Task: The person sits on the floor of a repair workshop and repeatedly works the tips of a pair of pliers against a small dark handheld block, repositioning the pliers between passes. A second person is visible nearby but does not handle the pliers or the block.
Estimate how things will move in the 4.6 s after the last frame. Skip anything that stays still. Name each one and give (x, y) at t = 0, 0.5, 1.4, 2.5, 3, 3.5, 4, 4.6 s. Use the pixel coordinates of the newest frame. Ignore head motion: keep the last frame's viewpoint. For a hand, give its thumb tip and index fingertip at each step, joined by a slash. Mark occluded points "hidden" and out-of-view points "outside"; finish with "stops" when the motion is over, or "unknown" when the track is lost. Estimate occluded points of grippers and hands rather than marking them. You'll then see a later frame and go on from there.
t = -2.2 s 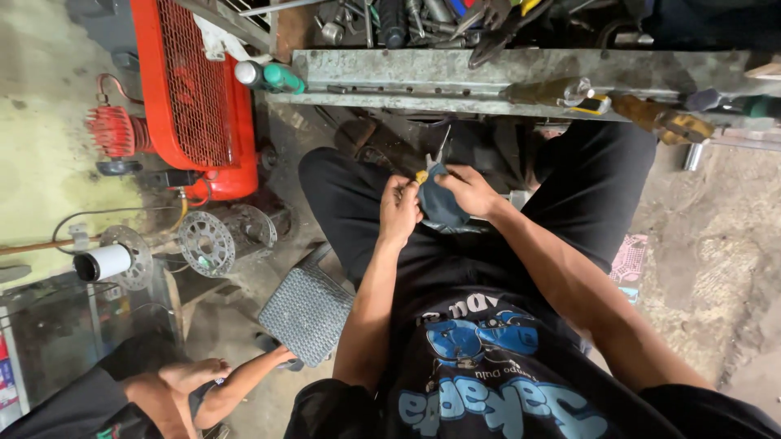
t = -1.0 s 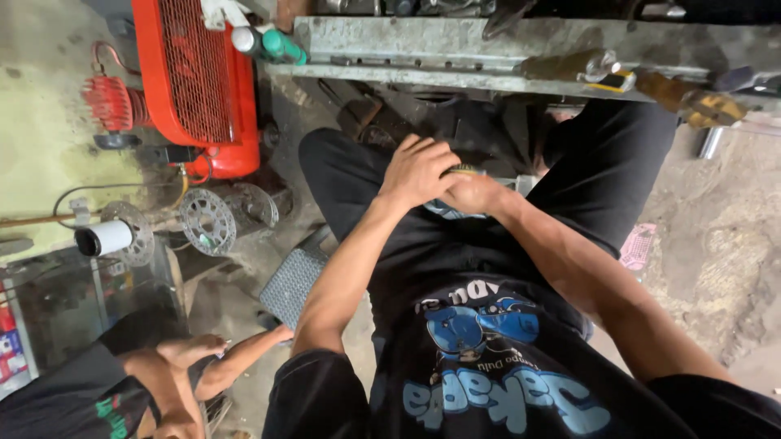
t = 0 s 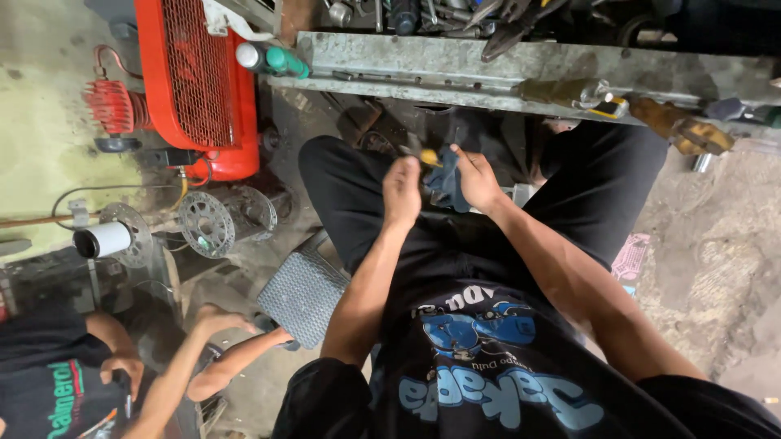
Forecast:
yellow-handled needle-nose pliers: (419, 154) (397, 158) (383, 170) (402, 163) (412, 164) (415, 154) (396, 147) (400, 140)
dark blue-grey cloth pad: (444, 179) (441, 183) (441, 165) (431, 182) (436, 200) (440, 193) (435, 177) (434, 178)
left hand: (414, 161)/(421, 168) (396, 167)/(398, 168) (381, 184)/(397, 195) (397, 180)/(413, 191) (404, 174)/(415, 196) (405, 164)/(411, 163) (387, 162)/(400, 165) (384, 150)/(394, 157)
right hand: (456, 151)/(454, 173) (443, 167)/(441, 175) (467, 136)/(445, 141) (442, 169)/(446, 146) (429, 184)/(431, 177) (446, 159)/(431, 171) (434, 171)/(435, 177) (429, 188)/(442, 174)

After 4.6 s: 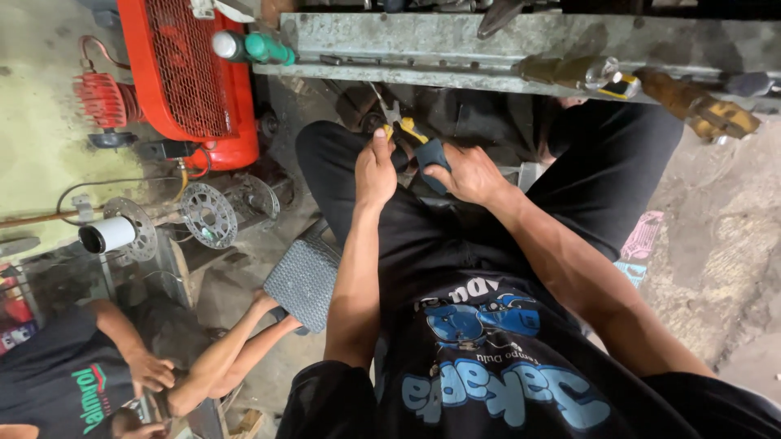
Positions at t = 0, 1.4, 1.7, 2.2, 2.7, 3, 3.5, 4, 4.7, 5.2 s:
yellow-handled needle-nose pliers: (395, 121) (407, 136) (405, 139) (425, 148) (436, 159) (439, 163) (440, 164) (432, 158) (431, 150) (434, 141)
dark blue-grey cloth pad: (431, 161) (431, 158) (452, 138) (448, 139) (464, 132) (441, 131) (450, 119) (458, 123) (449, 146) (453, 144)
left hand: (378, 132)/(391, 138) (401, 149)/(414, 151) (423, 176)/(412, 157) (438, 185)/(417, 163) (440, 197)/(426, 175) (453, 199)/(436, 171) (448, 201)/(424, 176) (429, 183)/(426, 171) (426, 161)/(435, 176) (448, 174)/(415, 155)
right hand: (426, 171)/(440, 157) (426, 178)/(440, 169) (441, 152)/(446, 143) (440, 154)/(454, 149) (472, 111)/(464, 116) (479, 108)/(447, 118) (483, 105)/(451, 107) (471, 114)/(457, 116) (449, 138)/(437, 146) (446, 139)/(436, 147)

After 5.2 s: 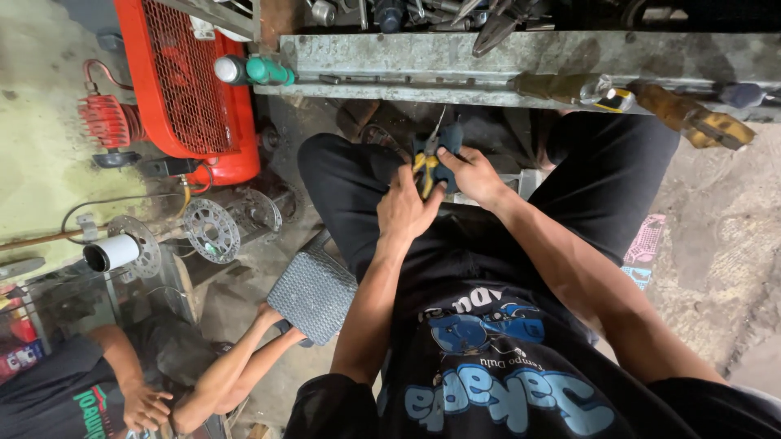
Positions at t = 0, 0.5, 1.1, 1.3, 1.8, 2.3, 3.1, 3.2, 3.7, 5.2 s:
yellow-handled needle-nose pliers: (428, 154) (424, 159) (425, 163) (421, 161) (420, 164) (427, 172) (434, 193) (431, 204) (444, 171) hidden
dark blue-grey cloth pad: (447, 156) (444, 156) (441, 163) (442, 151) (436, 146) (438, 149) (446, 166) (432, 172) (437, 170) (429, 154)
left hand: (442, 186)/(410, 168) (432, 192)/(415, 170) (425, 202)/(420, 178) (420, 195)/(418, 172) (425, 178)/(418, 169) (405, 178)/(424, 196) (416, 186)/(423, 180) (416, 185)/(425, 184) (442, 178)/(446, 171) unknown
right hand: (440, 151)/(431, 158) (434, 158)/(431, 166) (440, 165)/(439, 167) (443, 162)/(443, 157) (429, 169)/(430, 152) (434, 163)/(442, 144) (428, 178)/(443, 172) (420, 184)/(437, 171) (427, 176)/(440, 158) (427, 169)/(442, 151)

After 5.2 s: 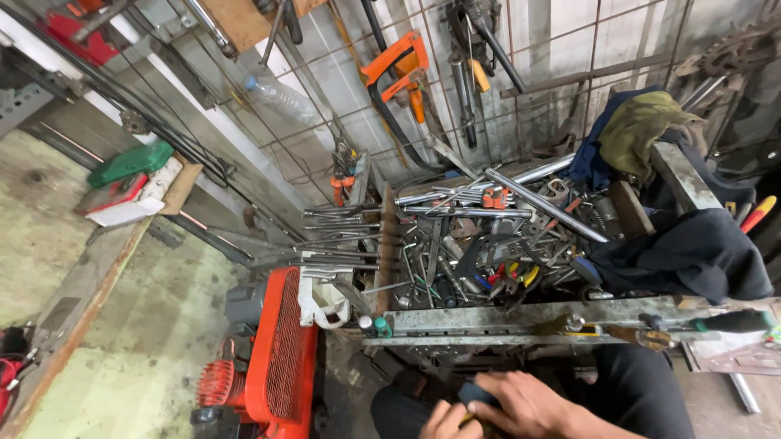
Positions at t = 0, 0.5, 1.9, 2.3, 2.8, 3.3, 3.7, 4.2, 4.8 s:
yellow-handled needle-nose pliers: hidden (473, 413) outside (467, 438) (463, 420) (476, 438) (467, 434) (461, 426) outside
dark blue-grey cloth pad: (476, 394) (496, 378) (470, 419) (472, 416) (481, 380) (495, 398) (487, 419) (505, 368) outside
right hand: (477, 405)/(485, 393) (496, 393)/(507, 376) (476, 424)/(479, 405) (473, 415)/(477, 401) (476, 395)/(485, 384) (491, 400)/(502, 393) (484, 414)/(495, 404) (498, 384)/(509, 380) (490, 430)/(499, 416)

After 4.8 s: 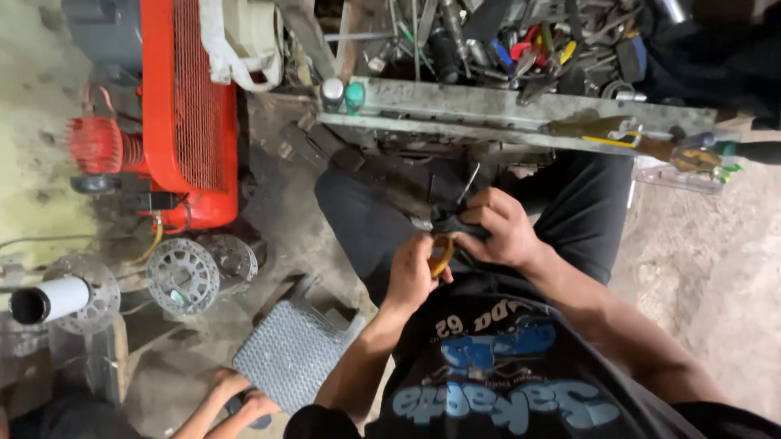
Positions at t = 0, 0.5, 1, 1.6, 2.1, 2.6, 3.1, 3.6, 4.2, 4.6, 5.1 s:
yellow-handled needle-nose pliers: (445, 240) (455, 222) (458, 223) (446, 229) (441, 240) (440, 237) (437, 239) (432, 237) (430, 240) (435, 236) (438, 228)
dark blue-grey cloth pad: (455, 224) (505, 182) (488, 203) (506, 181) (461, 226) (467, 205) (485, 183) (459, 226) (457, 226) (460, 222) (466, 214)
left hand: (423, 237)/(446, 245) (419, 236)/(449, 250) (455, 243)/(451, 228) (453, 266)/(442, 234) (444, 259)/(441, 259) (427, 257)/(447, 255) (424, 256)/(432, 249) (407, 244)/(434, 239) (396, 236)/(437, 273) (403, 235)/(447, 263) (426, 247)/(447, 253)
right hand: (468, 216)/(484, 204) (495, 191)/(513, 185) (488, 193)/(493, 190) (493, 189)/(518, 181) (461, 235)/(483, 216) (463, 221)/(484, 207) (471, 191)/(494, 178) (455, 231)/(472, 210) (463, 240)/(482, 218) (464, 238)/(485, 217) (459, 221)/(477, 206)

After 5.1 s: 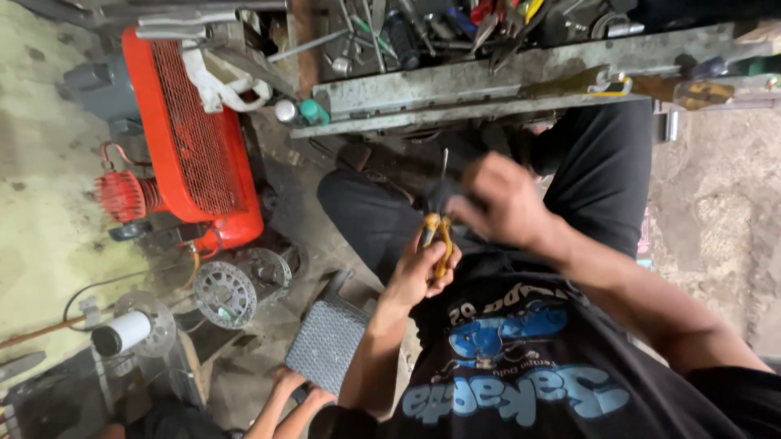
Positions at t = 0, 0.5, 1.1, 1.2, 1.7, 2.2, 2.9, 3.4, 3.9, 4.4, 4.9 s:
yellow-handled needle-nose pliers: (437, 216) (441, 204) (425, 217) (432, 213) (441, 214) (436, 200) (442, 208) (438, 213) (443, 232) (444, 224) (441, 213)
dark blue-grey cloth pad: (456, 199) (473, 162) (444, 212) (449, 198) (488, 137) (480, 153) (469, 144) (467, 173) (447, 217) (452, 195) (461, 189)
left hand: (426, 239)/(452, 239) (445, 235)/(417, 214) (444, 243)/(426, 227) (448, 244)/(431, 229) (454, 248)/(439, 229) (455, 237)/(439, 223) (460, 236)/(440, 217) (463, 239)/(444, 224) (466, 252)/(457, 237) (463, 250)/(455, 239) (439, 234)/(440, 228)
right hand: (452, 207)/(465, 189) (463, 176)/(485, 166) (448, 216)/(468, 199) (447, 206)/(465, 193) (475, 146)/(499, 140) (474, 166)/(493, 159) (464, 168)/(485, 155) (465, 192)/(485, 180) (451, 222)/(466, 205) (448, 211)/(464, 197) (447, 193)/(464, 178)

